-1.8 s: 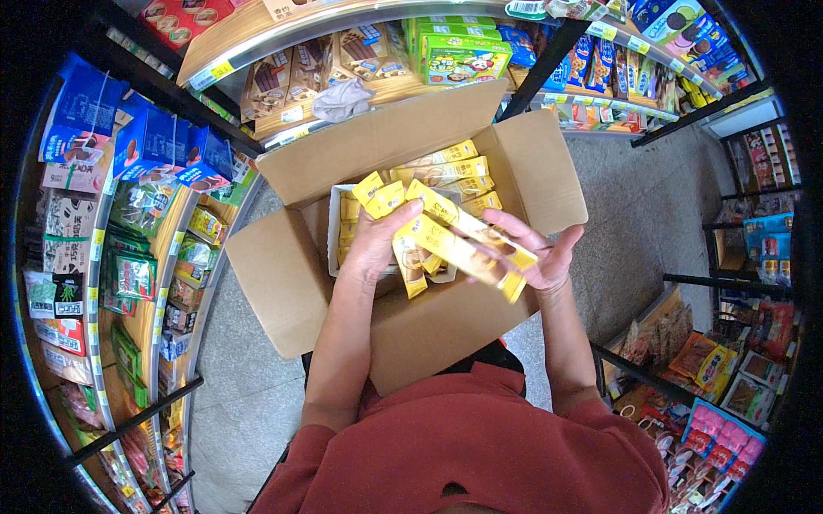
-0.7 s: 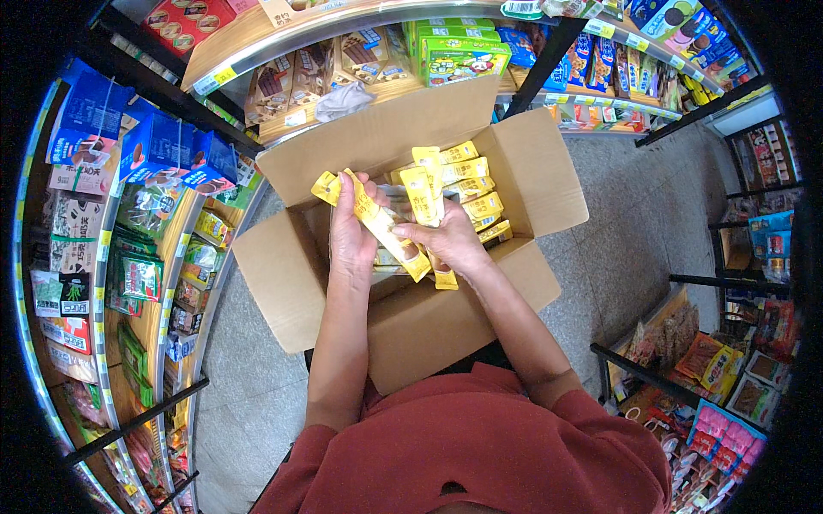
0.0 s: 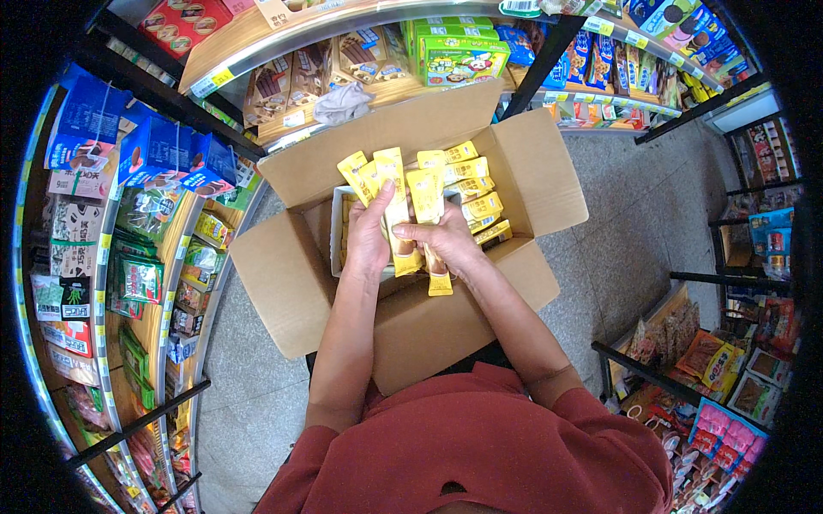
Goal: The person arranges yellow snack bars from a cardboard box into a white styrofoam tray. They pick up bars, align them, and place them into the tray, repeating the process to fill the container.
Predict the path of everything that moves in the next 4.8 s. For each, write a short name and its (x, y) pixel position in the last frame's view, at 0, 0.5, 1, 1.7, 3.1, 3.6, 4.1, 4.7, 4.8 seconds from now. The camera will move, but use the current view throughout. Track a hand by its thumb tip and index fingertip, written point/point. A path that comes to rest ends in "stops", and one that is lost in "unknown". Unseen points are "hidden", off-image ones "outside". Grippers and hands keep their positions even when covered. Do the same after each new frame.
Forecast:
left hand: (388, 184)/(395, 178) (404, 191)/(401, 185) (382, 178)/(403, 181) (374, 177)/(403, 180) (377, 183)/(406, 182) (406, 189)/(404, 185) (388, 182)/(405, 183) (398, 182)/(415, 185) (399, 183)/(415, 187)
right hand: (398, 228)/(402, 204) (407, 211)/(410, 196) (423, 196)/(418, 186) (406, 219)/(404, 203) (402, 226)/(402, 207) (421, 199)/(422, 184) (417, 206)/(415, 191) (420, 204)/(419, 187) (421, 202)/(420, 186)

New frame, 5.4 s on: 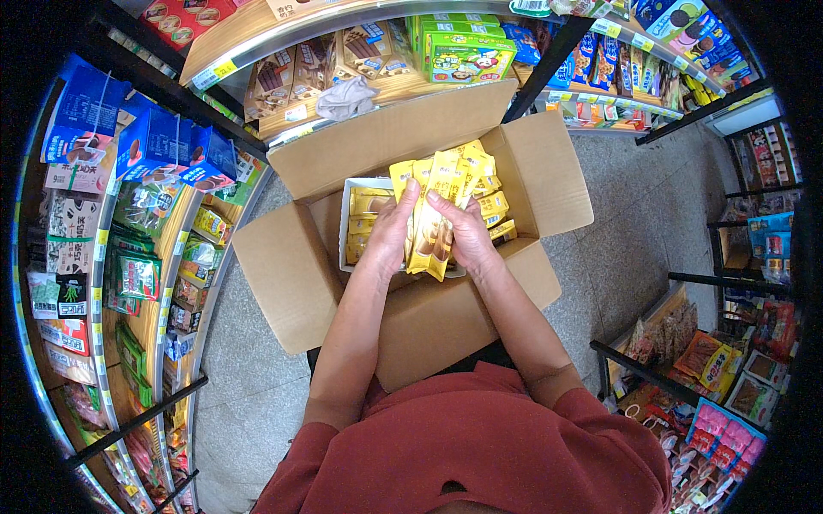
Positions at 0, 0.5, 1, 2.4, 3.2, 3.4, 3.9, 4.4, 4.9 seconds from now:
bunch of yellow snack bars: (433, 212) (433, 211) (427, 214) (415, 180) (397, 218) (397, 219) (403, 217) (404, 218) hidden
left hand: (413, 178)/(426, 187) (416, 181)/(425, 186) (418, 188)/(423, 186) (342, 210)/(339, 197) (328, 215)/(341, 201) (330, 216)/(344, 202) (331, 216)/(348, 205) (336, 215)/(350, 204) (337, 218)/(349, 207)
right hand: (434, 195)/(431, 182) (431, 195)/(431, 181) (427, 197)/(425, 184) (406, 195)/(403, 170) (418, 211)/(417, 201) (417, 227)/(416, 222) (440, 217)/(442, 211) (439, 243)/(445, 232) (456, 222)/(473, 191)

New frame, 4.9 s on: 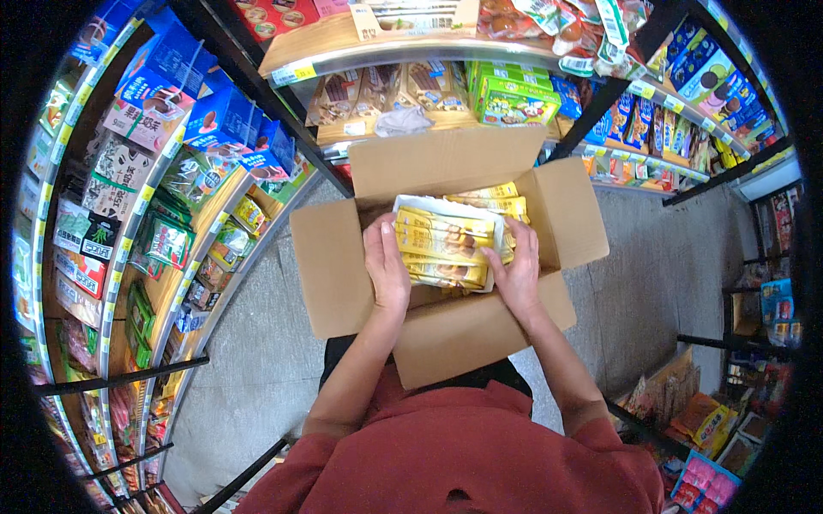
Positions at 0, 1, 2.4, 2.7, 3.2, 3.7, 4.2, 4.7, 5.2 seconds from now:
white display tray: (446, 244) (443, 239) (405, 109) (417, 174) (431, 226) (410, 241) (400, 249) stops
open cardboard box: (450, 251) (450, 251) (445, 240) (436, 243) (439, 245) (446, 248) (460, 250) (459, 256) (467, 268)
red plastic stool: hidden hidden hidden hidden hidden hidden (516, 369) (499, 360) (499, 358)
left hand: (384, 227)/(394, 220) (462, 296)/(462, 279) (470, 346)/(461, 292) (457, 373)/(465, 305) (429, 372)/(464, 318) (403, 384)/(441, 325) (405, 387)/(429, 323) (411, 364)/(416, 308) (462, 344)/(448, 320)
right hand: (486, 251)/(506, 225) (490, 251)/(499, 242) (499, 104)/(493, 112) (497, 177)/(491, 171) (490, 225)/(489, 223) (456, 238)/(467, 242) (560, 323)/(571, 315) (492, 351)/(500, 348) (507, 349)/(516, 351)

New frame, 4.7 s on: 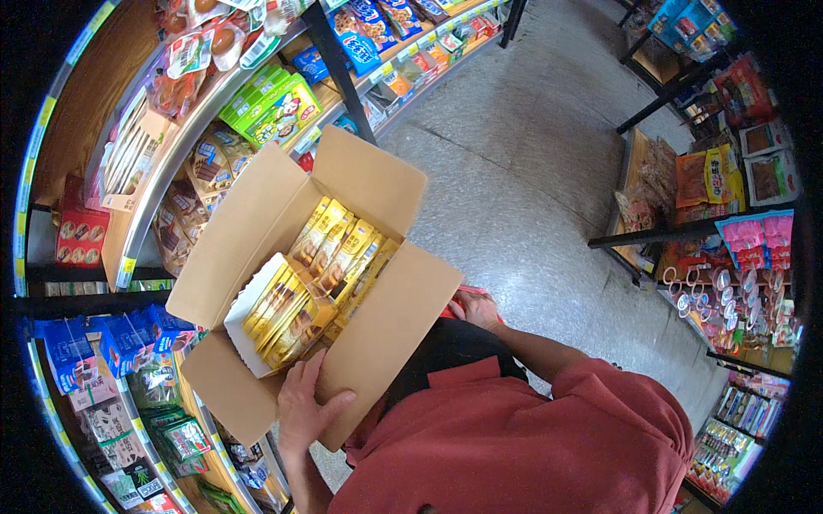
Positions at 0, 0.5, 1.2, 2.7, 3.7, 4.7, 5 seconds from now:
open cardboard box: (312, 288) (318, 294) (305, 276) (289, 311) (310, 275) (285, 267) (289, 279)
red plastic stool: (460, 310) (460, 307) (449, 310) (456, 323) (490, 299) hidden hidden
left hand: (355, 397)/(322, 353) (377, 350)/(350, 342) (356, 331)/(343, 293) (293, 371)/(307, 331) (362, 306)/(343, 274) (352, 271)/(327, 255) (371, 282)/(328, 267)
right hand: (451, 306)/(458, 296) (464, 292)/(475, 284) (512, 317)/(510, 331) (422, 314)/(444, 310) (453, 294)/(463, 294) (453, 273)/(464, 272) (434, 247)/(437, 246)

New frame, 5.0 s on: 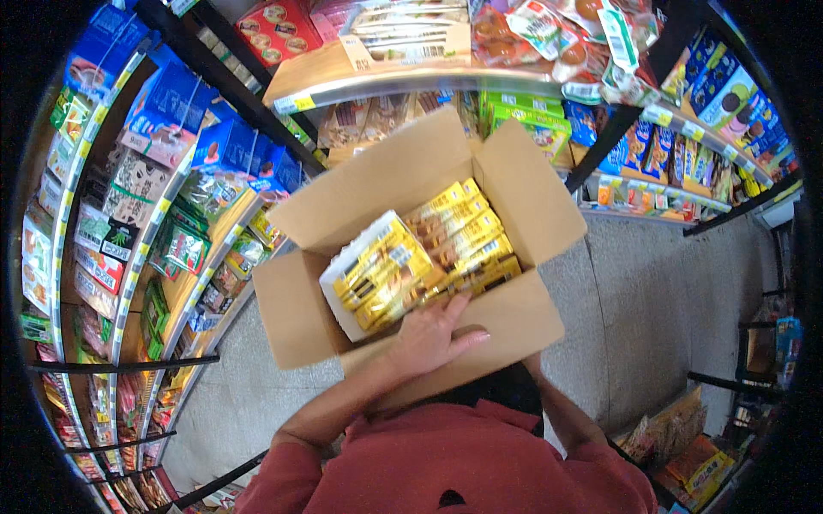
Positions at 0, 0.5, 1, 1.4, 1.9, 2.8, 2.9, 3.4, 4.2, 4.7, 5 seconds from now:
open cardboard box: (418, 260) (430, 271) (392, 308) stops
yellow snack bar: hidden (427, 266) (427, 266) (427, 266) (425, 245) (319, 256) (329, 260) (332, 254) (362, 217) (373, 222) (331, 277)
left hand: (483, 338)/(464, 292) (444, 402)/(459, 338) (412, 441)/(436, 389) (434, 432)/(449, 370) (461, 316)/(456, 305) (322, 248)/(327, 236) (320, 252)/(327, 233) (321, 237)/(323, 221) (349, 225)/(348, 217) (347, 232)/(355, 228) (246, 261)/(257, 252)
right hand: (519, 336)/(519, 336) (616, 240)/(578, 218) (544, 289)/(528, 247) (444, 259)/(443, 252) (463, 252)/(471, 246) (380, 289)/(365, 260) (367, 296)/(362, 252) (393, 267)/(392, 263) (439, 185)/(431, 199) (394, 221)/(388, 219) (362, 271)/(357, 261)

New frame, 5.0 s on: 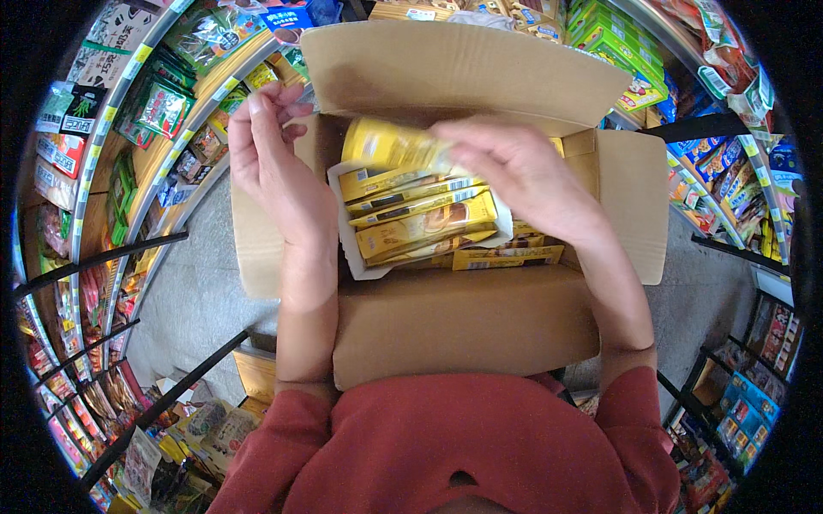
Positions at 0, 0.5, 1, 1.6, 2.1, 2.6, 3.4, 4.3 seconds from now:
yellow snack bar: (418, 149) (410, 233) stops
yellow snack bar: (414, 194) (414, 194) (414, 194) (414, 194) (408, 203) (409, 204) (406, 213) (396, 182)
left hand: (254, 102)/(276, 90) (294, 126)/(306, 121) (296, 126)/(304, 118) (308, 124)/(312, 115) (328, 124)/(330, 117) (331, 122)/(336, 118) (294, 124)/(299, 116) (308, 129)/(313, 121)
right hand: (455, 152)/(440, 135) (445, 164)/(441, 156) (450, 153)/(445, 148) (453, 152)/(454, 147) (437, 217)/(433, 212) (435, 225)/(433, 219) (417, 240)/(417, 221) (432, 189)/(437, 179)

